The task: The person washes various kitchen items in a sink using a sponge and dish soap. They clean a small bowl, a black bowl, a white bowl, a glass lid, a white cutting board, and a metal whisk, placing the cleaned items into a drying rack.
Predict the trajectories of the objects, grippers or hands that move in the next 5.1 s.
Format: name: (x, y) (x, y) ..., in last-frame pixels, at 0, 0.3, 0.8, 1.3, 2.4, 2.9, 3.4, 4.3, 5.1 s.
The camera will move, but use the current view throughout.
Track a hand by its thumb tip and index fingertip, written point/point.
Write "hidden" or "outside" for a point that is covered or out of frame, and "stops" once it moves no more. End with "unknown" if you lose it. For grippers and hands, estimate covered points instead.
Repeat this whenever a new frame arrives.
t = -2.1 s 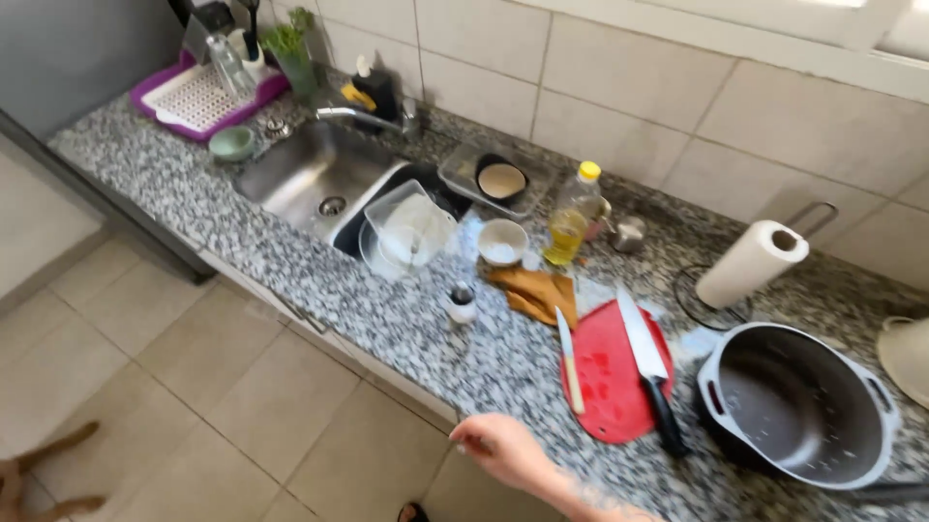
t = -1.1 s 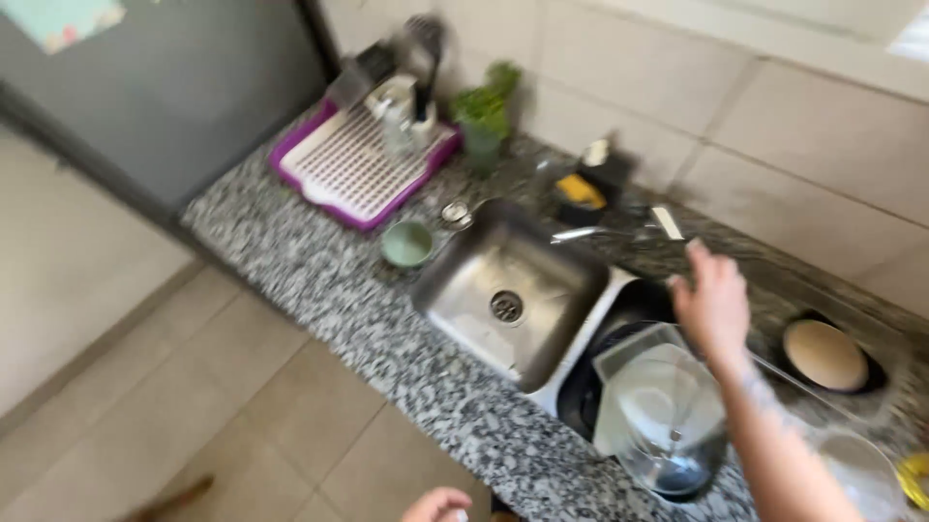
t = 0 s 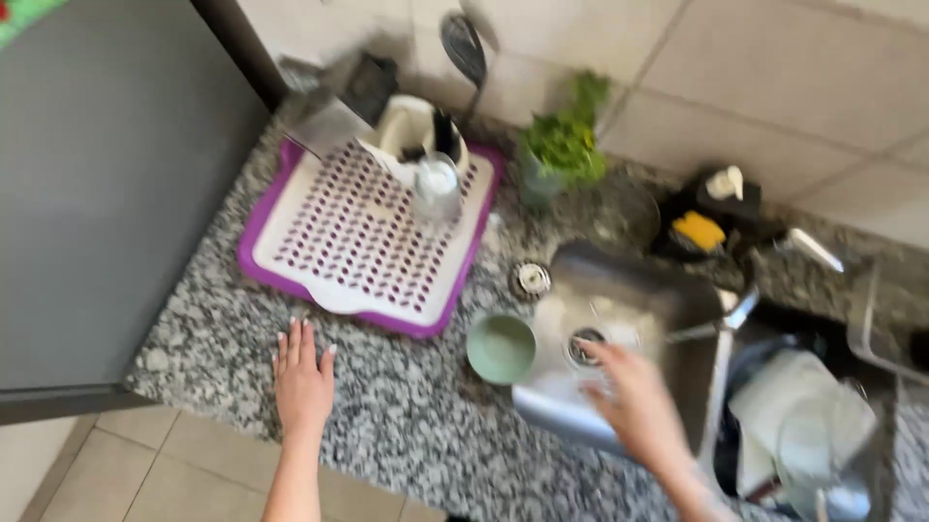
small green bowl: (501, 348) (502, 346) (645, 347) (620, 348) (647, 314) stops
round metal sink strainer: (531, 278) (531, 278) (531, 278) (531, 278) (609, 337) (587, 345) (587, 342) (597, 347) (597, 347)
left hand: (330, 350)/(308, 324) (296, 335)/(287, 321) (433, 346)/(427, 346) (547, 395)/(554, 387) (601, 329)/(597, 341) (557, 349)/(555, 347) (551, 375)/(551, 378) (644, 429)/(652, 424) (598, 398)/(600, 394)
right hand: (585, 390)/(584, 346) (525, 377)/(521, 366) (643, 373)/(648, 370) (633, 381)/(632, 379) (600, 331)/(585, 328) (603, 355)/(602, 347) (601, 347)/(603, 343) (644, 349)/(638, 342) (701, 238)/(726, 225)

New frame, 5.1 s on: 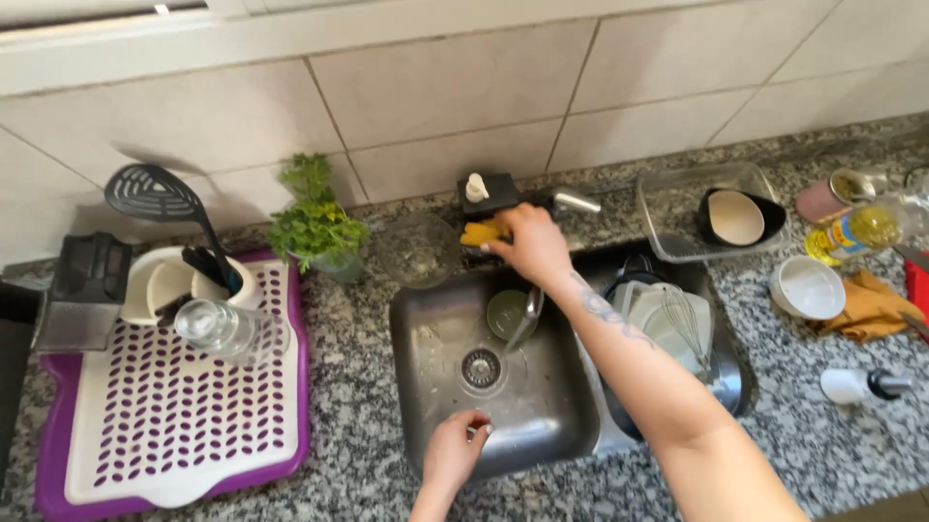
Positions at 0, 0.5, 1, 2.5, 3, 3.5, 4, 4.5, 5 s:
yellow sponge: (482, 232) (517, 230) (490, 226) (477, 350) stops
black dispenser lid with white pump: (485, 191) (485, 191) (485, 191) (487, 191) (481, 184) (471, 189) (493, 187) (503, 198) (455, 284)
left hand: (487, 428)/(490, 422) (521, 247)/(495, 226) (464, 203)/(481, 172) unknown
right hand: (485, 247)/(500, 224) (541, 217)/(540, 216) (517, 203)/(522, 200) (493, 209)/(521, 178) (458, 196)/(518, 177) (453, 200)/(500, 177) (481, 228)/(511, 173) (489, 224)/(500, 192) (495, 224)/(499, 172)

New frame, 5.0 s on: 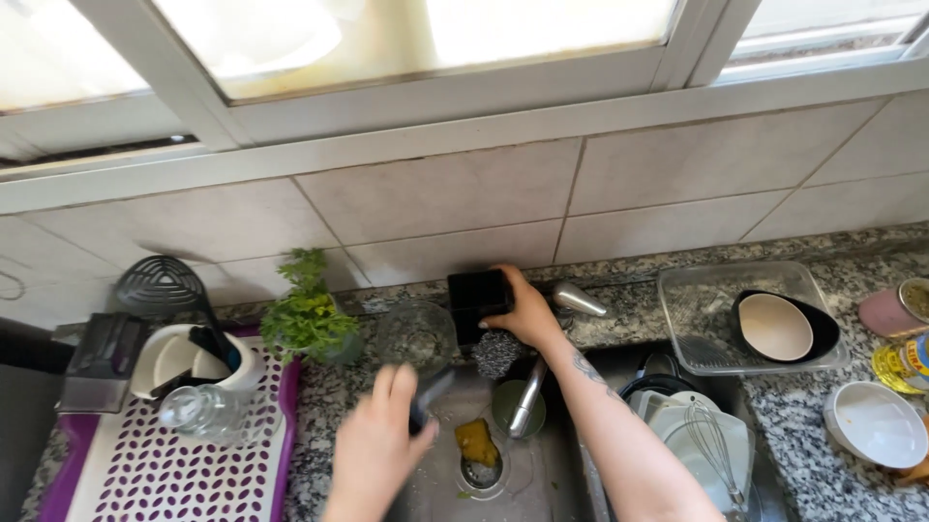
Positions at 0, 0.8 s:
black dispenser lid with white pump: (430, 394) outside
left hand: (433, 425)/(407, 376) outside
right hand: (484, 326)/(493, 270) outside

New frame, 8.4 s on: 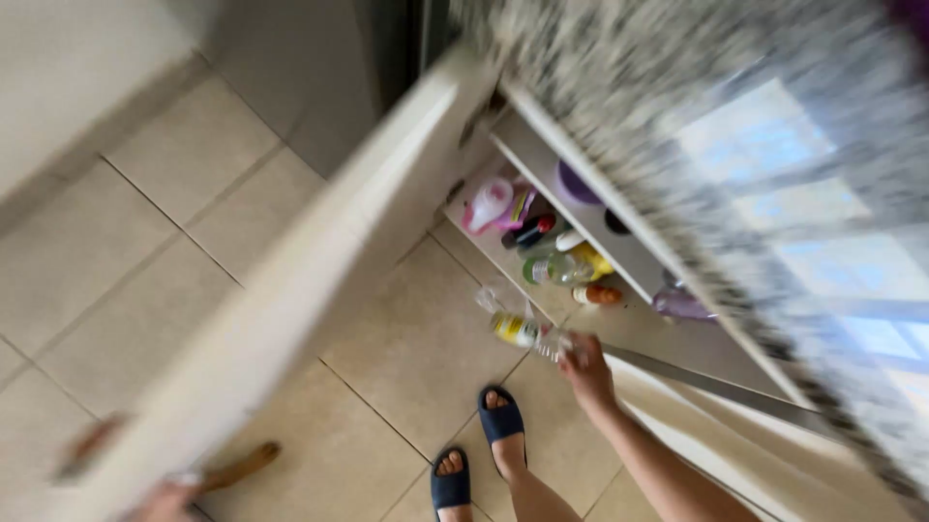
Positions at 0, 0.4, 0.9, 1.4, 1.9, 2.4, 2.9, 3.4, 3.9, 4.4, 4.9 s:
clear Cif dish soap bottle: (531, 335) outside hidden hidden hidden hidden outside outside outside outside outside
right hand: (565, 347)/(576, 336) outside unknown

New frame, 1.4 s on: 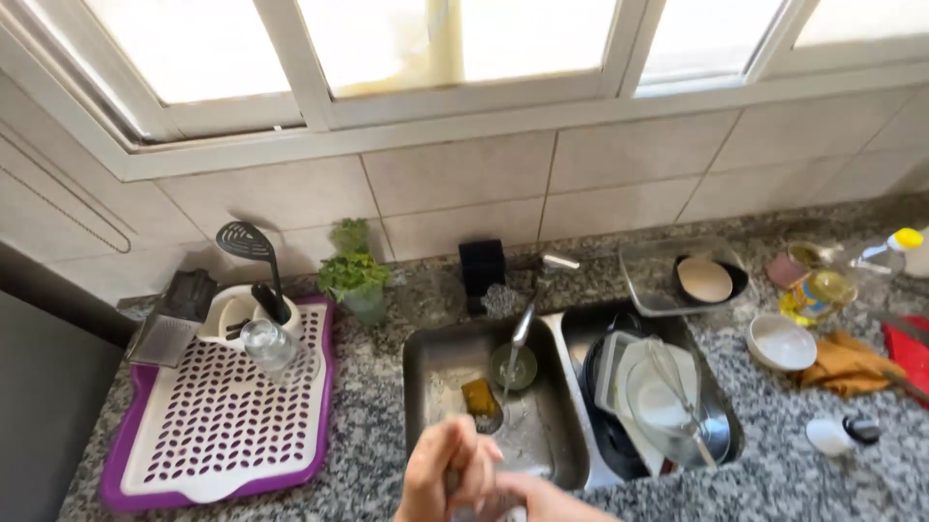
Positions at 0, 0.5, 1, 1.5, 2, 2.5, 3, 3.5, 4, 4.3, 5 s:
yellow sponge: (479, 397) (479, 397) (479, 397) (479, 397) (479, 397) (479, 397) (479, 397) (480, 398) (492, 434) (504, 437) (514, 432)
black dispenser lid with white pump: (453, 461) (453, 461) (453, 461) (453, 461) (458, 447) (470, 231) (486, 250) (475, 254) stops
clear Cif dish soap bottle: (491, 507) outside (533, 521) (536, 492) (602, 436) (613, 432) (657, 437) (638, 430) (563, 408) (537, 385) (559, 384)
left hand: (450, 427)/(457, 472) (465, 418)/(471, 460) outside/(507, 476) (522, 498)/(494, 481) (476, 451)/(447, 436) (479, 259)/(469, 207) (490, 270)/(494, 230) (475, 366)/(468, 352) (488, 413)/(482, 409) (477, 410)/(486, 418) (488, 413)/(496, 415)

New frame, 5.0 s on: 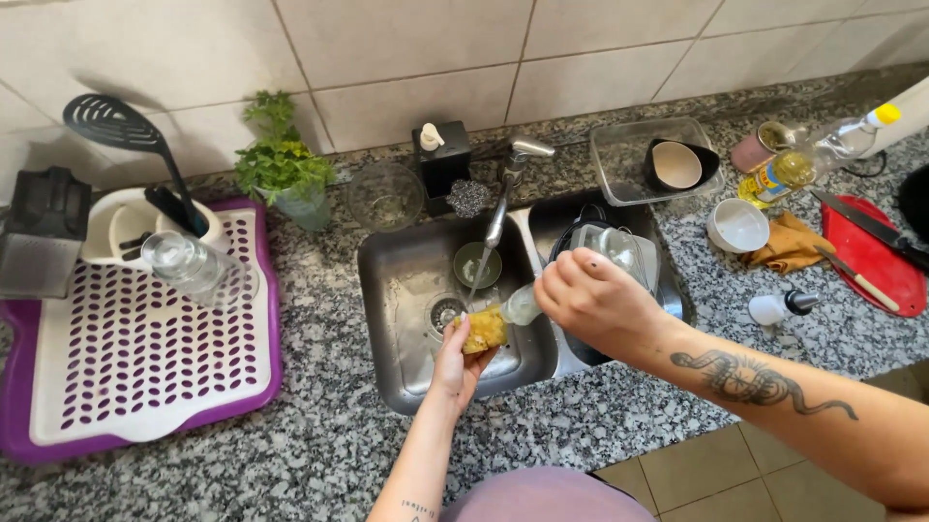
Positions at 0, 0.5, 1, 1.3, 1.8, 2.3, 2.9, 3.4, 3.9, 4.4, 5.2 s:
yellow sponge: (483, 329) (477, 298) (457, 303) (460, 304) (469, 254) (488, 269) (455, 307) (449, 324) (492, 282) hidden hidden
clear Cif dish soap bottle: (559, 283) (574, 271) (570, 154) (565, 145) stops
clear glass bowl: (385, 197) (385, 197) (385, 197) (385, 197) (385, 197) (423, 244) (479, 290) (450, 285) (456, 279) (453, 272) (476, 283)
left hand: (463, 315)/(469, 316) (493, 287)/(472, 280) (471, 281)/(464, 263) (464, 277)/(465, 281) (394, 231)/(380, 245) (415, 285)/(388, 248) (473, 322)/(442, 280) (437, 297)/(420, 279) (410, 271)/(425, 301) (411, 266)/(433, 284) (438, 253)/(458, 282)
right hand: (553, 283)/(552, 284) (588, 288)/(590, 259) (557, 171)/(578, 150) (553, 190)/(583, 162) (466, 233)/(461, 241) (492, 258)/(491, 247) (459, 285)/(460, 280) (445, 321)/(448, 311) (502, 254)/(495, 259) (481, 265)/(471, 250) (490, 261)/(488, 268)

